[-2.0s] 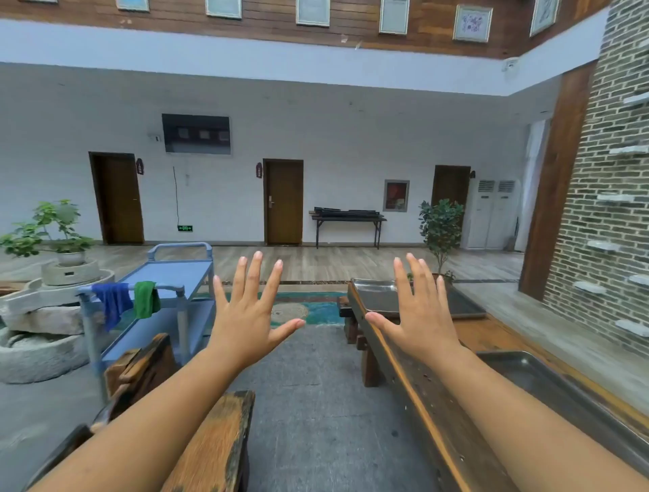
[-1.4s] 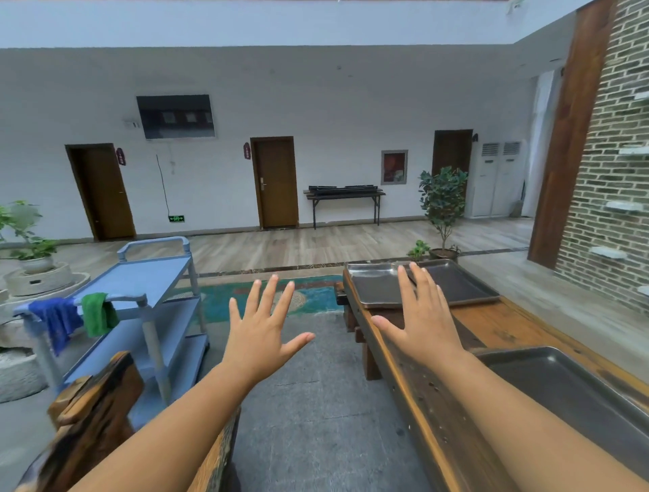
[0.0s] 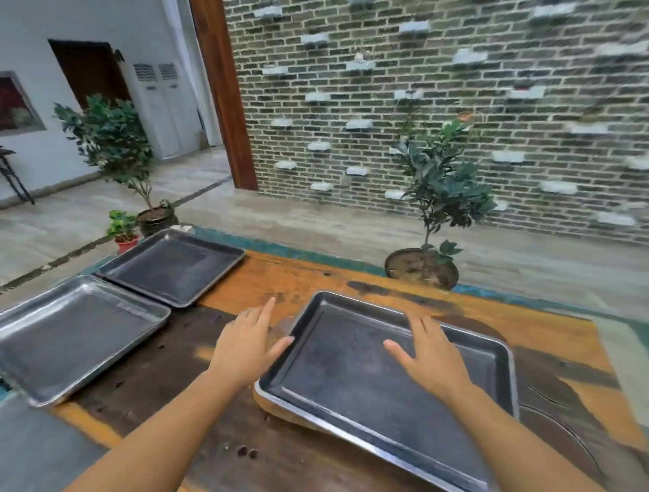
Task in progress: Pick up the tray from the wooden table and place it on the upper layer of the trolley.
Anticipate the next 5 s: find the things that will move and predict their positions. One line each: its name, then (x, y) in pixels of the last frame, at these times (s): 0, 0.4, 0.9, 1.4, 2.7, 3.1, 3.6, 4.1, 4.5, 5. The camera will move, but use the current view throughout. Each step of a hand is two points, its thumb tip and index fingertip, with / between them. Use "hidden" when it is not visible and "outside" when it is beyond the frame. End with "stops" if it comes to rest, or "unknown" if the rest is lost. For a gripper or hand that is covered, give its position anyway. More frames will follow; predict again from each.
dark metal tray: (385, 380) (385, 380) (385, 380) (379, 372) (222, 339) outside outside outside outside outside
left hand: (291, 336)/(270, 296) (322, 326)/(310, 296) (313, 339)/(304, 314) (298, 350)/(283, 326) (50, 402)/(50, 372) outside unknown
right hand: (388, 339)/(404, 305) (419, 348)/(443, 327) (463, 391)/(502, 377) (484, 423)/(534, 419) (353, 306)/(356, 300) (188, 297)/(189, 288) outside outside outside outside

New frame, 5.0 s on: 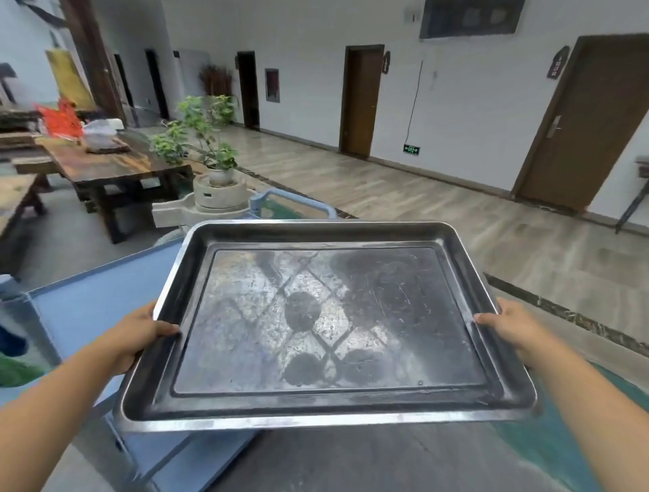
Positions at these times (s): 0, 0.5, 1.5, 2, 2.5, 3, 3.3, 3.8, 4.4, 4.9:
dark metal tray: (328, 321) (256, 267) (208, 273) (206, 280) (205, 271) (207, 268) (205, 269) (202, 269) stops
left hand: (174, 334)/(181, 314) (129, 306)/(127, 289) (113, 329)/(102, 322) (117, 334)/(109, 330) (173, 303)/(147, 299) (214, 309)/(188, 310) (219, 305)/(191, 311) (226, 299)/(194, 308) stops
right hand: (475, 322)/(473, 311) (358, 246)/(356, 242) (275, 243)/(275, 240) (271, 249)/(272, 249) (255, 255)/(255, 242) (255, 277)/(254, 274) (256, 274)/(252, 271) (256, 268)/(248, 266) stops

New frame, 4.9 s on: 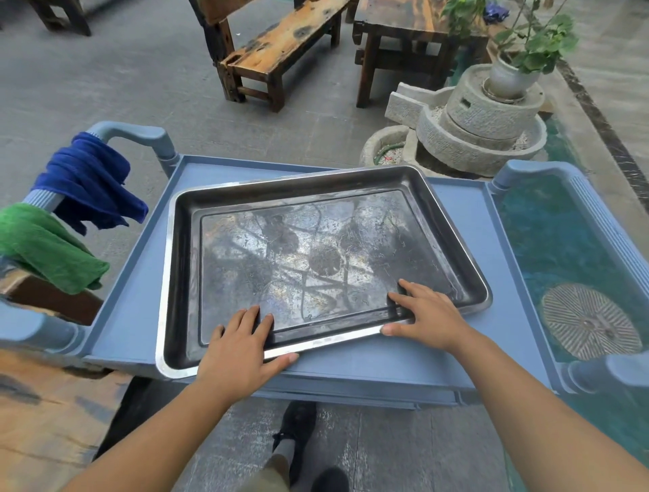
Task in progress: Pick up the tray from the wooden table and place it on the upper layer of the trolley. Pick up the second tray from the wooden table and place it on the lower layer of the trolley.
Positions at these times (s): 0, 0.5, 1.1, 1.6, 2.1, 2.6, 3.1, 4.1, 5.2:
dark metal tray: (314, 262) (317, 268) (467, 343) stops
left hand: (294, 351)/(268, 313) (294, 353)/(270, 316) (416, 346)/(414, 318) outside unknown
right hand: (382, 329)/(389, 291) (382, 328)/(390, 296) (517, 437)/(523, 424) outside unknown

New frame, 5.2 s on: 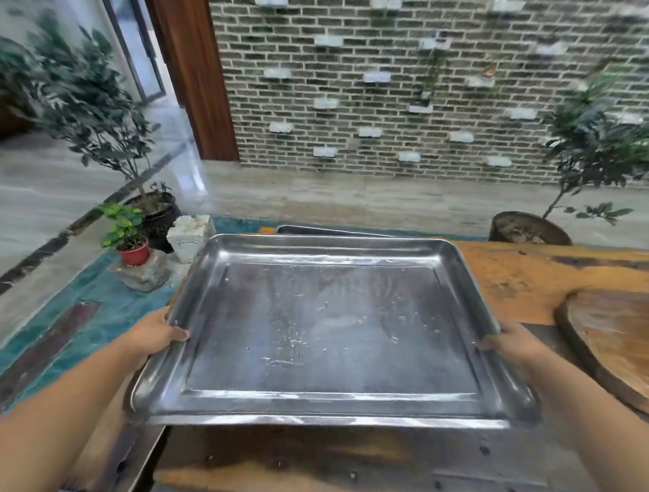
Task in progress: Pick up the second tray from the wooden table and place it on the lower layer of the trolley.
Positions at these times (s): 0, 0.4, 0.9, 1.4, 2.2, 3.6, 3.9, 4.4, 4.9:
shiny wet steel tray: (330, 330) (310, 289) (166, 351) outside hidden hidden hidden hidden hidden
left hand: (183, 341)/(188, 326) (123, 327)/(132, 301) outside unknown
right hand: (484, 351)/(479, 336) (474, 291)/(471, 276) (358, 285)/(344, 272) (92, 349)/(77, 341) outside unknown

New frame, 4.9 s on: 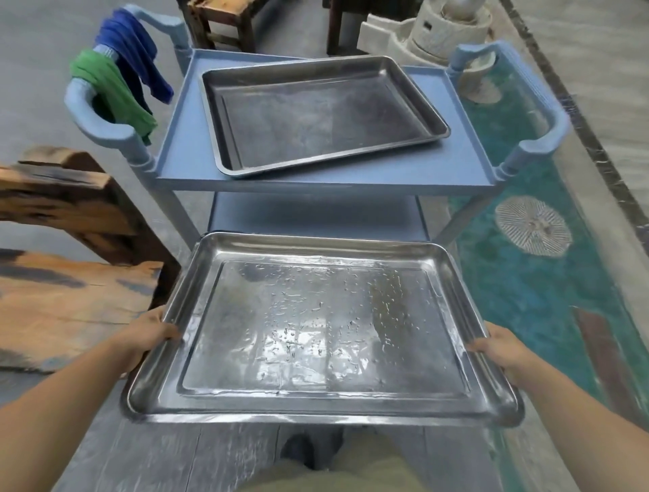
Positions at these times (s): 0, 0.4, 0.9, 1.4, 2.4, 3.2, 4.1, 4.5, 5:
shiny wet steel tray: (322, 328) (339, 264) (336, 242) (328, 223) (324, 227) (323, 235) (322, 221) (320, 217) (319, 213)
left hand: (172, 339)/(178, 330) (213, 288)/(218, 278) (245, 250)/(244, 244) (245, 224)/(245, 218) (247, 227)/(237, 218) (305, 263)/(295, 252) (313, 246)/(293, 246) (317, 243)/(296, 245) (322, 239)/(301, 243)
right hand: (469, 350)/(472, 328) (449, 287)/(443, 277) (420, 254)/(423, 247) (408, 231)/(414, 220) (398, 221)/(407, 216) (350, 261)/(355, 246) (357, 231)/(358, 232) (357, 222)/(359, 223) (360, 215)/(364, 221)

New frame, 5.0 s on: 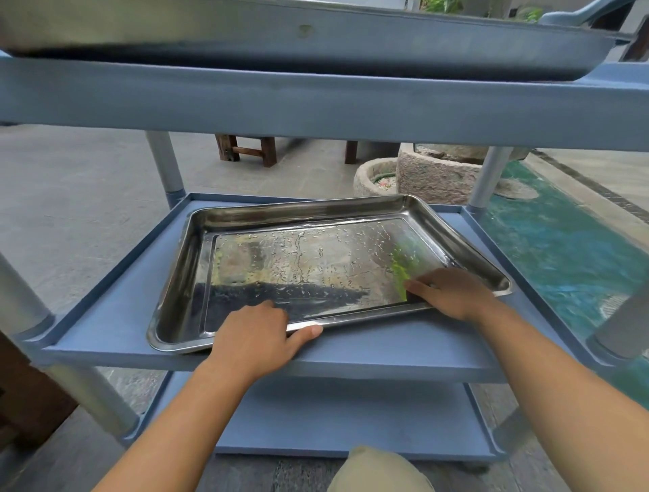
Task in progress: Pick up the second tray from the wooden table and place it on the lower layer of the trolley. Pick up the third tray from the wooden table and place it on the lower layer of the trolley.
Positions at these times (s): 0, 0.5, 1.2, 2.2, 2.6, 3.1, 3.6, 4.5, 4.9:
shiny wet steel tray: (316, 269) (317, 269) (329, 255) outside hidden hidden hidden hidden hidden
left hand: (320, 328)/(273, 339) (324, 325)/(277, 338) (293, 349)/(273, 314) unknown
right hand: (406, 282)/(413, 299) (407, 275)/(412, 292) (431, 322)/(427, 303) unknown

